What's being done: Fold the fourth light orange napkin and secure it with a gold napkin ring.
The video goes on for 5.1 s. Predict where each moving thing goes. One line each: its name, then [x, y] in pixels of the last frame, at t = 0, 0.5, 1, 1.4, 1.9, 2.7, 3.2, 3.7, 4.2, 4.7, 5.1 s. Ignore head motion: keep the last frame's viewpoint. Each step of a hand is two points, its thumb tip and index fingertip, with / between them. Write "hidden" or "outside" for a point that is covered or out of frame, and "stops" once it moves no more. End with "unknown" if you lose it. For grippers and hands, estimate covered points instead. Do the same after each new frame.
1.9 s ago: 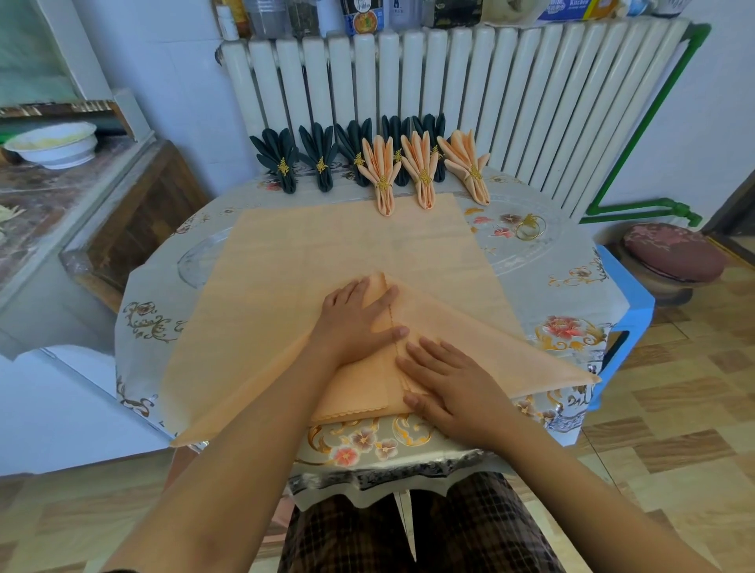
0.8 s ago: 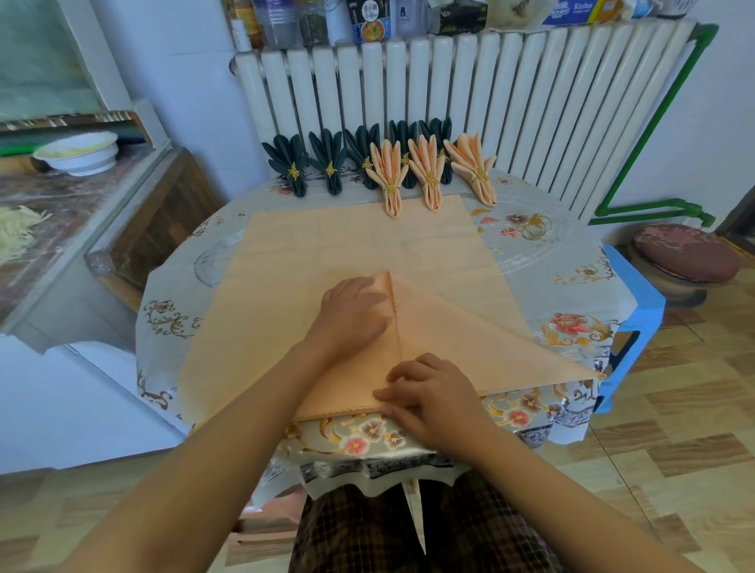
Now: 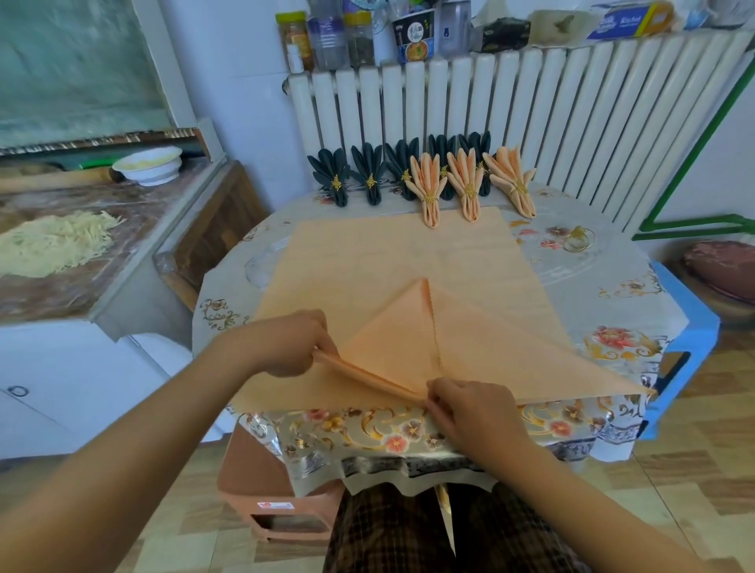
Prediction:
light orange cloth napkin: [436, 351] [441, 338] [447, 341] [449, 342] [455, 340] [457, 350] [458, 348] [457, 345] [440, 339] [449, 345] [445, 332]
left hand: [306, 344]/[347, 357] [408, 273]/[405, 278] [407, 280]/[405, 286] [406, 281]/[405, 286] [444, 320]/[435, 288] [444, 322]/[440, 286] [445, 322]/[443, 289] [447, 323]/[447, 291] [430, 305]/[419, 275] [444, 319]/[442, 288] [440, 322]/[438, 292]
right hand: [425, 401]/[437, 405] [434, 388]/[449, 401] [434, 397]/[449, 393] [432, 397]/[435, 397] [431, 395]/[433, 398] [528, 347]/[520, 318] [552, 361]/[530, 329] [500, 310]/[514, 318] [448, 294]/[457, 302] [455, 297]/[453, 289] [426, 381]/[433, 372]

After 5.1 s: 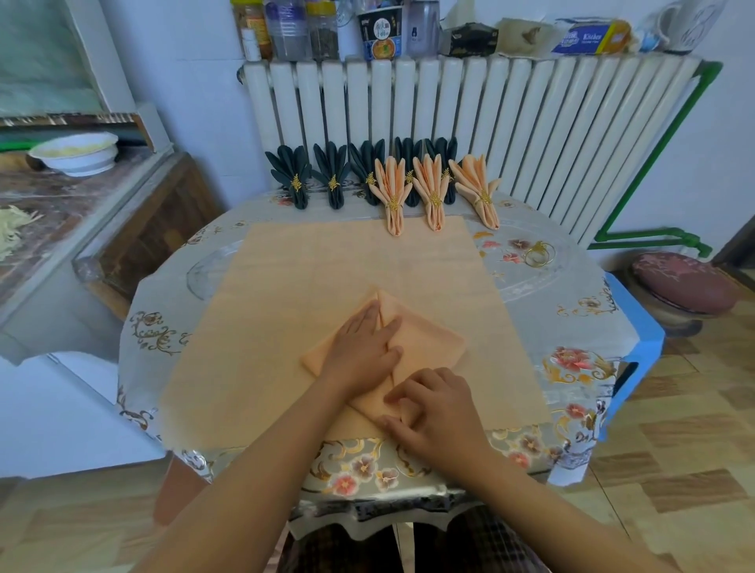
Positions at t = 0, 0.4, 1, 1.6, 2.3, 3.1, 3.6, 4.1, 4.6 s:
light orange cloth napkin: [405, 357] [404, 354] [408, 368] [419, 370] [436, 377] [443, 381] [428, 372] [420, 373] [416, 358]
left hand: [400, 344]/[399, 310] [388, 332]/[392, 314] [366, 365]/[367, 347] [398, 371]/[417, 348] [437, 366]/[434, 363] [444, 385]/[440, 380] [421, 361]/[414, 359] [396, 376]/[405, 374] [437, 434]/[407, 391]
right hand: [381, 416]/[390, 403] [419, 417]/[434, 422] [452, 374]/[444, 363] [470, 366]/[461, 365] [471, 365]/[471, 362] [488, 370]/[480, 370] [472, 365]/[474, 362] [473, 390]/[462, 386] [458, 372]/[458, 370]

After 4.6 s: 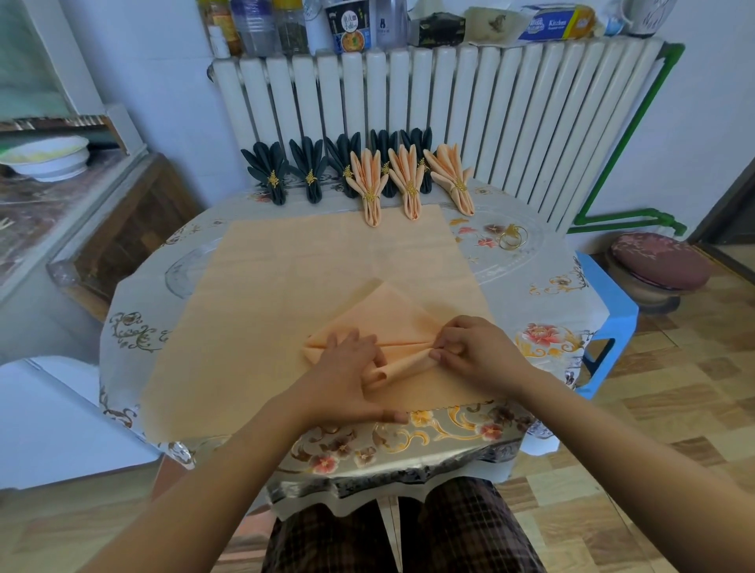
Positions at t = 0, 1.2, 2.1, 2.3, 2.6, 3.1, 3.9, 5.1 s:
light orange cloth napkin: [390, 340] [396, 338] [392, 349] [391, 346] [410, 349] [405, 350] [409, 351] [370, 360]
left hand: [410, 408]/[384, 372] [370, 344]/[389, 317] [417, 313]/[433, 300] [423, 314]/[423, 306] [415, 324]/[407, 321] [403, 330]/[403, 318] [406, 327]/[409, 304] [395, 358]/[384, 336]
right hand: [433, 351]/[433, 350] [440, 337]/[440, 337] [423, 346]/[437, 335] [422, 343]/[441, 320] [422, 343]/[437, 318] [429, 347]/[430, 344] [437, 344]/[434, 343] [419, 340]/[425, 332]

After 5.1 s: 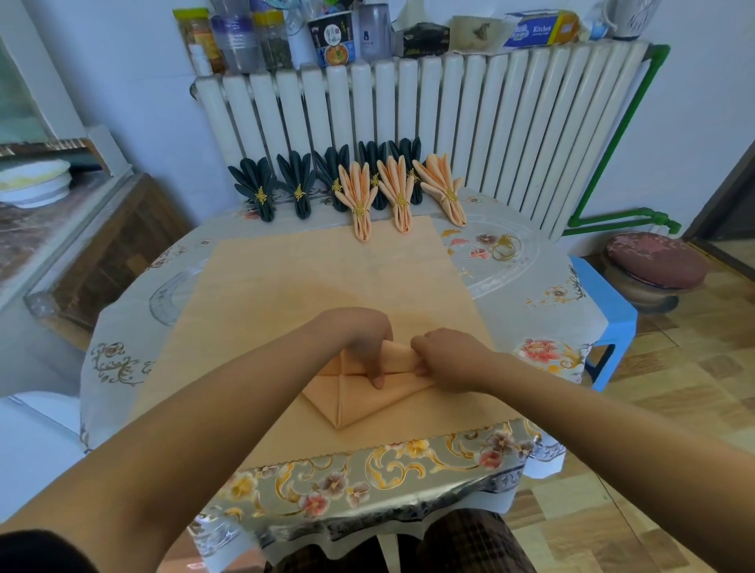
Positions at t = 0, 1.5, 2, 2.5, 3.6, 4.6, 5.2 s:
light orange cloth napkin: [363, 384] [362, 380] [369, 386] [379, 387] [387, 350] [421, 261] [423, 264]
left hand: [389, 383]/[377, 359] [354, 377]/[318, 354] [349, 377]/[378, 369] [377, 404]/[378, 372] [388, 351]/[373, 348] [422, 253]/[410, 257] [425, 257]/[415, 258]
right hand: [413, 361]/[419, 353] [408, 368]/[409, 365] [413, 372]/[409, 374] [419, 396]/[414, 375] [427, 354]/[423, 349] [484, 246]/[510, 230] [504, 253]/[514, 237]

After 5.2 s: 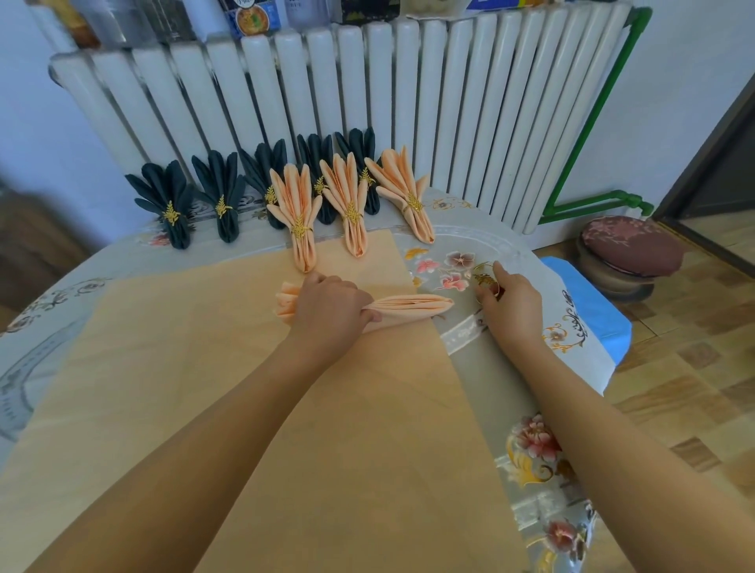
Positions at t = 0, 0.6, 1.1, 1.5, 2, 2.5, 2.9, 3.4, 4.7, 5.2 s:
light orange cloth napkin: [381, 310] [275, 368] [235, 468] [223, 500] [236, 547] outside [241, 540] [232, 557] [250, 509] [251, 487]
gold leaf napkin ring: [486, 280] [407, 404] [390, 474] [393, 477] [346, 535] outside [285, 565] outside [254, 550] [252, 526]
left hand: [381, 303]/[370, 300] [277, 357]/[268, 366] [250, 436]/[236, 430] [235, 459]/[226, 451] [245, 506]/[245, 473] [273, 527]/[269, 412] [264, 513]/[265, 441] [234, 471]/[233, 494] [208, 390]/[202, 383] [170, 383]/[194, 391]
right hand: [483, 284]/[494, 260] [414, 385]/[410, 386] [419, 429]/[392, 423] [384, 466]/[393, 405] [344, 527]/[345, 475] [285, 571]/[291, 499] [283, 544]/[315, 501] [257, 480]/[275, 491] [280, 376]/[298, 355] [328, 358]/[305, 366]

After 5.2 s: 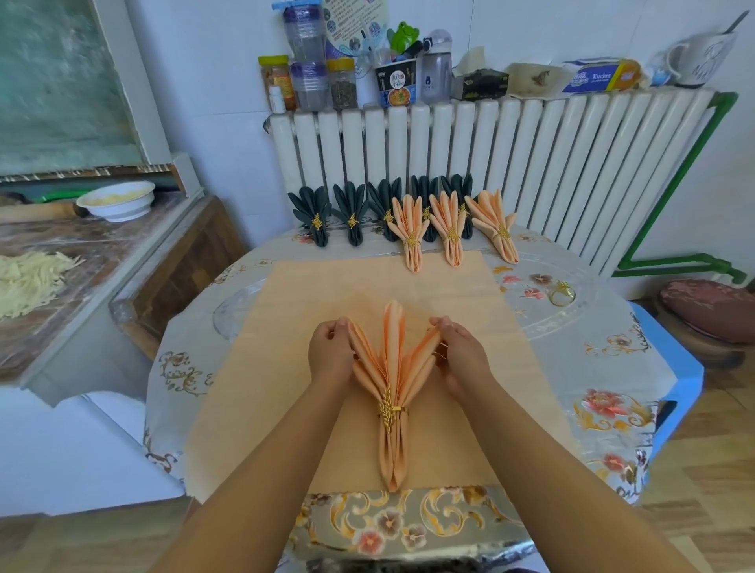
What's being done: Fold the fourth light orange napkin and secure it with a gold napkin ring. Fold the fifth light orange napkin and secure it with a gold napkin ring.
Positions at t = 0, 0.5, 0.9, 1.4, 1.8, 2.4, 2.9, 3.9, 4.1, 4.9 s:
light orange cloth napkin: [392, 384] [392, 386] [389, 375] [380, 280] [373, 240] [374, 238] stops
gold leaf napkin ring: [388, 410] [390, 410] [387, 397] [380, 298] [373, 255] [374, 250] [377, 249] stops
left hand: [339, 316]/[348, 327] [363, 356]/[365, 385] [368, 365]/[371, 381] [362, 277]/[367, 285] [360, 240]/[362, 246] [360, 239]/[364, 244] [364, 241]/[367, 244] [366, 266]/[365, 270] [368, 279]/[367, 285] [405, 457]/[404, 461]
right hand: [443, 319]/[425, 322] [411, 355]/[415, 386] [405, 361]/[402, 386] [398, 271]/[395, 280] [388, 241]/[383, 245] [387, 239]/[382, 248] [391, 236]/[385, 245] [406, 265]/[406, 264] [414, 283]/[412, 281] [443, 496]/[436, 473]

